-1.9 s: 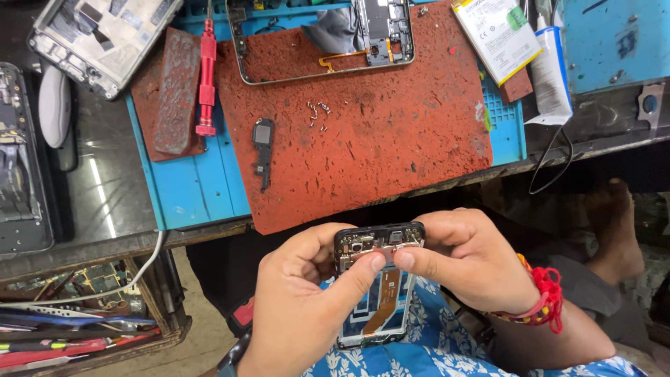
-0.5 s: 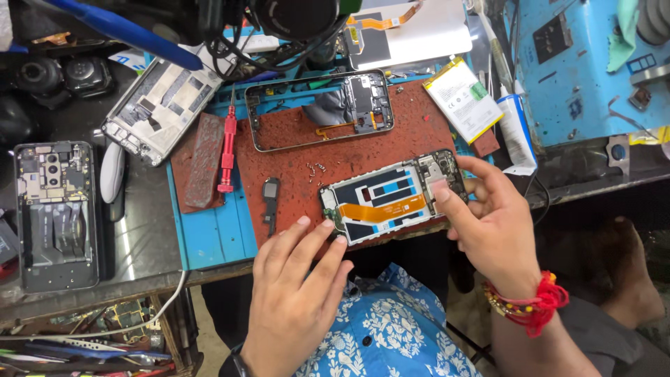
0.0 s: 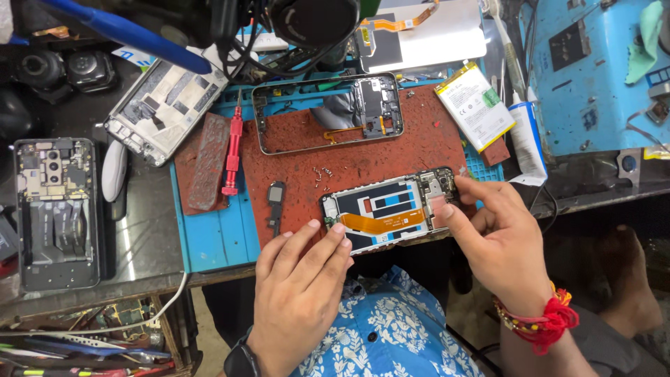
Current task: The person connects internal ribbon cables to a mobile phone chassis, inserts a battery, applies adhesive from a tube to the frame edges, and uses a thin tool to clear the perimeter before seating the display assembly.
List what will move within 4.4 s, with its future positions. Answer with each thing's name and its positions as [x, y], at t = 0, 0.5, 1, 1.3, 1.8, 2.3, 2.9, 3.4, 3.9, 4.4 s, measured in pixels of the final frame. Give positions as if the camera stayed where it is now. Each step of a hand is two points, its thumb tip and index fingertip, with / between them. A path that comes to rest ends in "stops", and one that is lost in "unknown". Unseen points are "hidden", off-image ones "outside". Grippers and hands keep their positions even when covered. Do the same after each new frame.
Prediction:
small black speaker module: [275, 205] [275, 205] [278, 209] [280, 207] [270, 222] [328, 240] [398, 263] [384, 261] [350, 224] [348, 229]
left hand: [349, 264]/[347, 240] [308, 246]/[296, 210] [276, 247]/[274, 189] [283, 246]/[277, 193] [275, 241]/[282, 190] [316, 258]/[300, 199] [354, 266]/[335, 232] [347, 267]/[341, 245] [324, 264]/[322, 231] [320, 261]/[325, 221]
right hand: [445, 213]/[458, 182] [454, 214]/[462, 185] [460, 216]/[463, 187] [472, 212]/[477, 183] [486, 219]/[495, 193] [467, 259]/[485, 249] [389, 278]/[401, 257] [400, 272]/[407, 257] [356, 233]/[345, 227] [359, 240]/[340, 225]

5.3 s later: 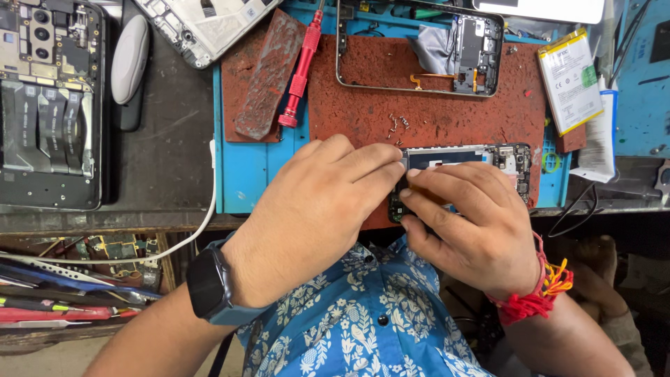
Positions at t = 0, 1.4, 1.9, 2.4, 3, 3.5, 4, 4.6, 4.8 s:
phone chassis with orange ribbon cable: [461, 163] [460, 177] [471, 204] [504, 202] [482, 204] [459, 202] [455, 214] [422, 167] [419, 164]
small black speaker module: [399, 191] [400, 192] [411, 228] [431, 280] [435, 300] [440, 305] [441, 303] [431, 273] [430, 271]
left hand: [368, 202]/[398, 166] [388, 208]/[394, 168] [420, 257]/[414, 209] [438, 279]/[441, 243] [425, 308]/[415, 270] [420, 311]/[407, 271] [427, 311]/[412, 272] [411, 272]/[403, 239] [407, 268]/[401, 236]
right hand: [410, 217]/[407, 196] [447, 222]/[445, 205] [434, 246]/[408, 241] [450, 291]/[431, 266] [453, 306]/[440, 278] [461, 313]/[445, 294] [459, 304]/[443, 282] [460, 268]/[433, 260] [467, 267]/[434, 259]

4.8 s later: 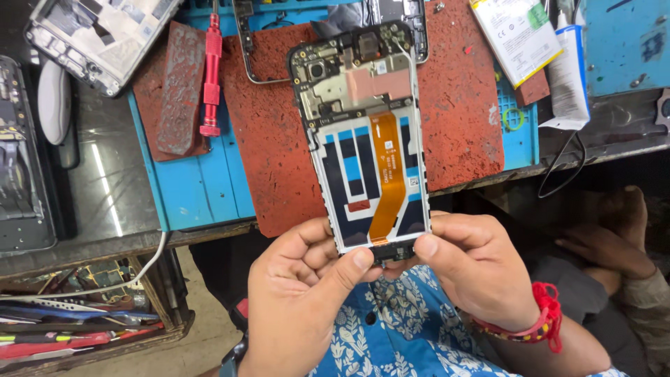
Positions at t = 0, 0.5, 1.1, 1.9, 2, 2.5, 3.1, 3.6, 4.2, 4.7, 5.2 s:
phone chassis with orange ribbon cable: [365, 143] [377, 160] [371, 200] [373, 276] [377, 280] [367, 287] [353, 234] [412, 166] [371, 172] [384, 165] [384, 165]
small black speaker module: [389, 252] [388, 255] [368, 290] [376, 343] [379, 346] [361, 350] hidden hidden [314, 194] [316, 187] [316, 187]
left hand: [361, 254]/[357, 222] [363, 253]/[359, 222] [352, 264]/[357, 224] [378, 241]/[379, 222] [381, 245]/[380, 228] [377, 256]/[376, 235] [401, 202]/[402, 158] [454, 142]/[455, 112] [457, 176]/[448, 165] [460, 216]/[468, 160] [349, 305]/[363, 300]
right hand: [428, 242]/[396, 239] [416, 234]/[395, 229] [436, 223]/[407, 209] [422, 233]/[406, 224] [428, 241]/[407, 225] [411, 251]/[395, 237] [490, 198]/[474, 189] [506, 189]/[489, 179] [540, 173]/[524, 161] [555, 173]/[539, 163] [535, 150]/[527, 133]

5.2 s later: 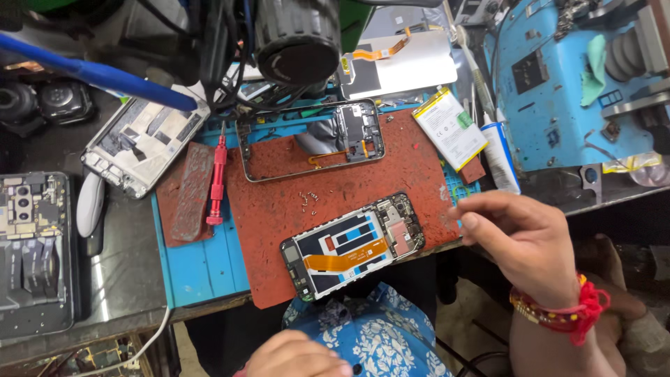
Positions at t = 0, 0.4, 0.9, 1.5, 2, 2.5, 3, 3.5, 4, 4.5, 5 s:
phone chassis with orange ribbon cable: [353, 246] [353, 246] [353, 246] [353, 246] [353, 246] [353, 246] [353, 246] [353, 246] [353, 246] [371, 228] [383, 226]
small black speaker module: [296, 269] [296, 269] [296, 269] [296, 269] [296, 269] [296, 269] [296, 269] [296, 269] [296, 269] [293, 247] hidden
silver-backed display panel: [398, 63] [398, 63] [398, 63] [397, 61] [415, 41] [485, 196] [444, 307] [498, 331] [514, 309] [507, 298] [518, 300]
left hand: [337, 376]/[349, 368] [339, 363]/[321, 360] [344, 360]/[345, 355] [338, 372]/[346, 360] [354, 374]/[352, 359] [414, 370]/[401, 328] [438, 368]/[417, 271] outside/[397, 252] [401, 282]/[402, 201] [386, 268]/[403, 222] [407, 262]/[395, 180]
right hand: [469, 220]/[461, 208] [417, 351]/[417, 342] [475, 143]/[465, 143] [433, 58]/[449, 57] [468, 17]/[471, 13] [567, 169]/[568, 154] [477, 297]/[458, 261] outside/[472, 265] [549, 350]/[494, 244] [537, 324]/[486, 235] [561, 337]/[491, 228]

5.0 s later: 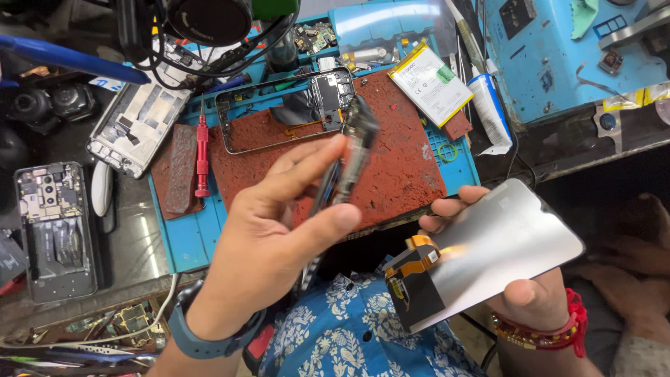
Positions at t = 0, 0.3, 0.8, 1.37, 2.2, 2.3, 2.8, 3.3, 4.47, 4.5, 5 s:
phone chassis with orange ribbon cable: [337, 188] [326, 203] [343, 209] [345, 205] [330, 201] [327, 202] [331, 210] [342, 218] [371, 206] [372, 206] [386, 216]
silver-backed display panel: [482, 257] [442, 252] [401, 250] [395, 236] [450, 223] [453, 229] [409, 244] [397, 254] [420, 209] [422, 209] [443, 204]
left hand: [353, 219]/[342, 141] [319, 229]/[323, 151] [343, 260]/[340, 173] [349, 263]/[335, 178] [327, 241]/[320, 159] [320, 236]/[321, 158] [317, 239]/[328, 173] [340, 252]/[326, 170] [366, 299]/[349, 215] [367, 301]/[350, 217] [382, 298]/[370, 217]
right hand: [520, 289]/[465, 189] [466, 278]/[421, 179] [405, 279]/[386, 187] [395, 265]/[386, 174] [469, 242]/[441, 158] [474, 245]/[444, 160] [417, 265]/[405, 182] [388, 290]/[389, 198] [390, 285]/[398, 153] [391, 287]/[400, 153] [405, 294]/[398, 154]

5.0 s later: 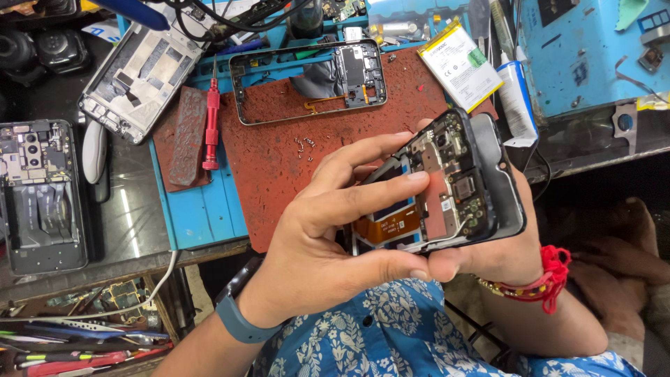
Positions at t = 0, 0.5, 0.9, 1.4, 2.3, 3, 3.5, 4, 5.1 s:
phone chassis with orange ribbon cable: [421, 194] [426, 193] [401, 171] [357, 164] [366, 175] [369, 173] [379, 180] [376, 190] [367, 186]
silver-backed display panel: [492, 183] [486, 177] [442, 145] [366, 164] [382, 165] [378, 173] [386, 180] [384, 190] [381, 191]
left hand: [422, 278]/[417, 191] [423, 273]/[398, 150] [415, 240]/[365, 96] [372, 190]/[330, 77] [374, 192]/[362, 94] [373, 187]/[367, 97] [390, 207]/[372, 97] [380, 223]/[380, 108] [371, 163]/[408, 142]
right hand: [448, 275]/[439, 128] [443, 268]/[433, 127] [442, 225]/[409, 144] [371, 258]/[373, 155] [359, 262]/[408, 141] [356, 271]/[397, 148] [359, 276]/[412, 126] [377, 240]/[409, 146] [388, 212]/[438, 87]

